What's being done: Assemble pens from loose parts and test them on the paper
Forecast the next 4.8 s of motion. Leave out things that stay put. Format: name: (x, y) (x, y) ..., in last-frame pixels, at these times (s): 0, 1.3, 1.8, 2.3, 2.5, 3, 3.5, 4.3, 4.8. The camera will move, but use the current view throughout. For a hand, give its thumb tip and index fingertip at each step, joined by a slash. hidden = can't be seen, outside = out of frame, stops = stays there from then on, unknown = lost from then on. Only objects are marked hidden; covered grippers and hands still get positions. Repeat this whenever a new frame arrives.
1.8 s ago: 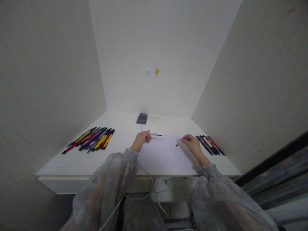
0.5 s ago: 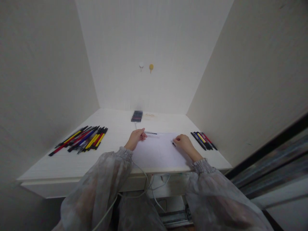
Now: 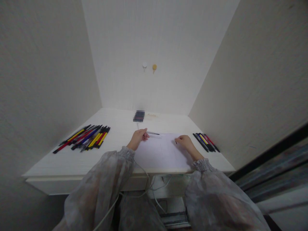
black ink refill: (155, 133) (155, 134) (155, 134) (156, 135) (157, 136) (154, 136) (153, 139) (161, 141) (156, 143)
clear front pen barrel: (149, 132) (149, 133) (150, 133) (150, 133) (151, 134) (151, 132) (150, 132) (146, 142) (146, 147)
clear rear pen barrel with clip: (174, 141) (179, 142) (180, 143) (180, 143) (180, 144) (182, 147) stops
left hand: (147, 129)/(146, 136) (148, 129)/(146, 135) (148, 129)/(146, 136) (148, 129)/(146, 136) (149, 130)/(147, 137) (150, 130)/(150, 136) (148, 129)/(148, 131) (147, 143)/(148, 139) (152, 134)/(152, 138)
right hand: (176, 140)/(177, 143) (178, 145)/(179, 148) (181, 142)/(184, 145) (182, 146)/(185, 147) (173, 139)/(173, 141) (158, 140)/(156, 142) (155, 143)/(154, 145) (164, 145)/(163, 148) (159, 147)/(158, 151)

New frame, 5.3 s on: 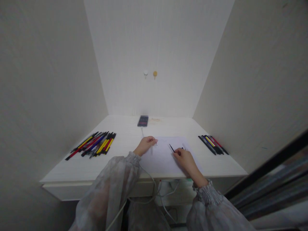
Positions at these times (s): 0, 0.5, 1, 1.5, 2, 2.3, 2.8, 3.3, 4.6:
small pen spring: (157, 141) (158, 150) stops
left hand: (157, 141)/(156, 144) (160, 148)/(159, 148) (159, 148)/(156, 149) (159, 148)/(156, 149) (151, 144)/(148, 146) (151, 145)/(147, 148) (152, 147)/(147, 150) (151, 147)/(147, 149) (153, 148)/(147, 150)
right hand: (174, 153)/(174, 154) (169, 152)/(171, 150) (172, 154)/(174, 155) (169, 154)/(171, 154) (183, 150)/(183, 151) (177, 150)/(178, 151) (189, 148)/(191, 150) (186, 148)/(189, 150) (162, 149)/(162, 148)

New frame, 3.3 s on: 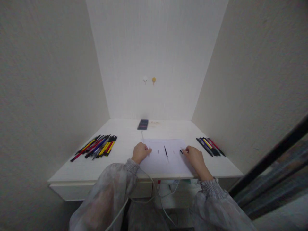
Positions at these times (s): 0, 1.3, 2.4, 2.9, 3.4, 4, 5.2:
black ink refill: (166, 152) (166, 152) (166, 152) (167, 152) (164, 150) (158, 151) (159, 150)
small pen spring: (158, 152) (158, 152) (157, 144) hidden hidden (154, 141) (157, 143)
left hand: (151, 149)/(147, 151) (153, 151)/(147, 152) (157, 141)/(157, 144) (142, 136)/(142, 134) (150, 139)/(150, 139) (152, 140)/(153, 139) (157, 143)/(158, 143)
right hand: (184, 150)/(187, 152) (161, 151)/(161, 150) (166, 147)/(165, 146) (168, 157)/(170, 157) (167, 155)/(168, 156) (161, 157)/(160, 157) (161, 155)/(159, 154)

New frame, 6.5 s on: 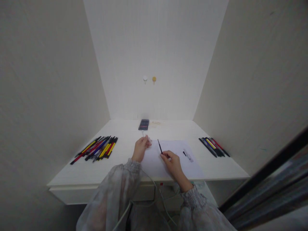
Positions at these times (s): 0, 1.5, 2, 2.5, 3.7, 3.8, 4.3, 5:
black ink refill: (161, 148) (164, 149) (166, 153) hidden (153, 146) stops
clear front pen barrel: (149, 141) (159, 147) (163, 154) (158, 149) (153, 149) stops
black pen plunger: (185, 153) (185, 153) (185, 153) (185, 153) (185, 151) (182, 149) (163, 150) (163, 149)
left hand: (148, 136)/(150, 141) (159, 146)/(159, 147) (163, 158)/(163, 155) (163, 155)/(164, 150) (162, 150)/(160, 150) (162, 149)/(160, 150) (162, 149)/(162, 152) (162, 149)/(161, 148)
right hand: (162, 155)/(161, 155) (168, 152)/(169, 150) (171, 152)/(171, 150) (161, 147)/(160, 147) (186, 152)/(184, 153) (183, 150)/(182, 151) (162, 150)/(162, 150) (176, 151)/(176, 152)

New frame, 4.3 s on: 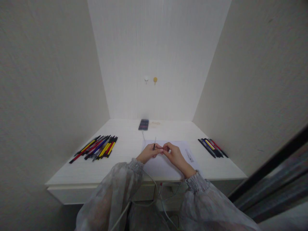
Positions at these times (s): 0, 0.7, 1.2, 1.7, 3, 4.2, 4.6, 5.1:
clear rear pen barrel with clip: (190, 157) (190, 157) (190, 157) (190, 157) (190, 157) (190, 157) (187, 153) (185, 153)
small white pen click cam: (176, 153) (176, 152) (166, 149) (167, 149) (166, 150) (164, 152) hidden hidden
right hand: (162, 150)/(162, 150) (176, 151)/(176, 153) (167, 150)/(166, 149) (167, 150)/(167, 150) (167, 151)/(167, 150) (164, 152)/(164, 152) (184, 151)/(187, 151) (189, 154)/(189, 156)

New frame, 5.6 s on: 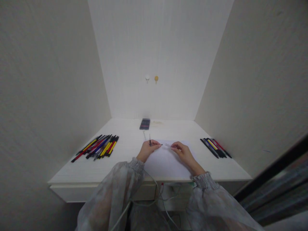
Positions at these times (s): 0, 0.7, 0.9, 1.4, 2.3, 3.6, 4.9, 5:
black ink refill: (150, 142) (152, 143) (153, 144) (153, 144) (156, 141) (160, 147) stops
clear front pen barrel: (150, 144) (152, 146) (152, 147) (153, 146) (153, 143) (157, 147) stops
clear rear pen barrel with clip: (170, 146) (166, 149) (167, 149) (167, 152) (170, 142) (167, 147) stops
right hand: (172, 148)/(171, 147) (170, 151)/(169, 150) (170, 152)/(169, 150) (166, 154)/(165, 153) (170, 147)/(169, 144) (170, 148)/(166, 146) (170, 150)/(168, 149) (170, 150)/(168, 150)

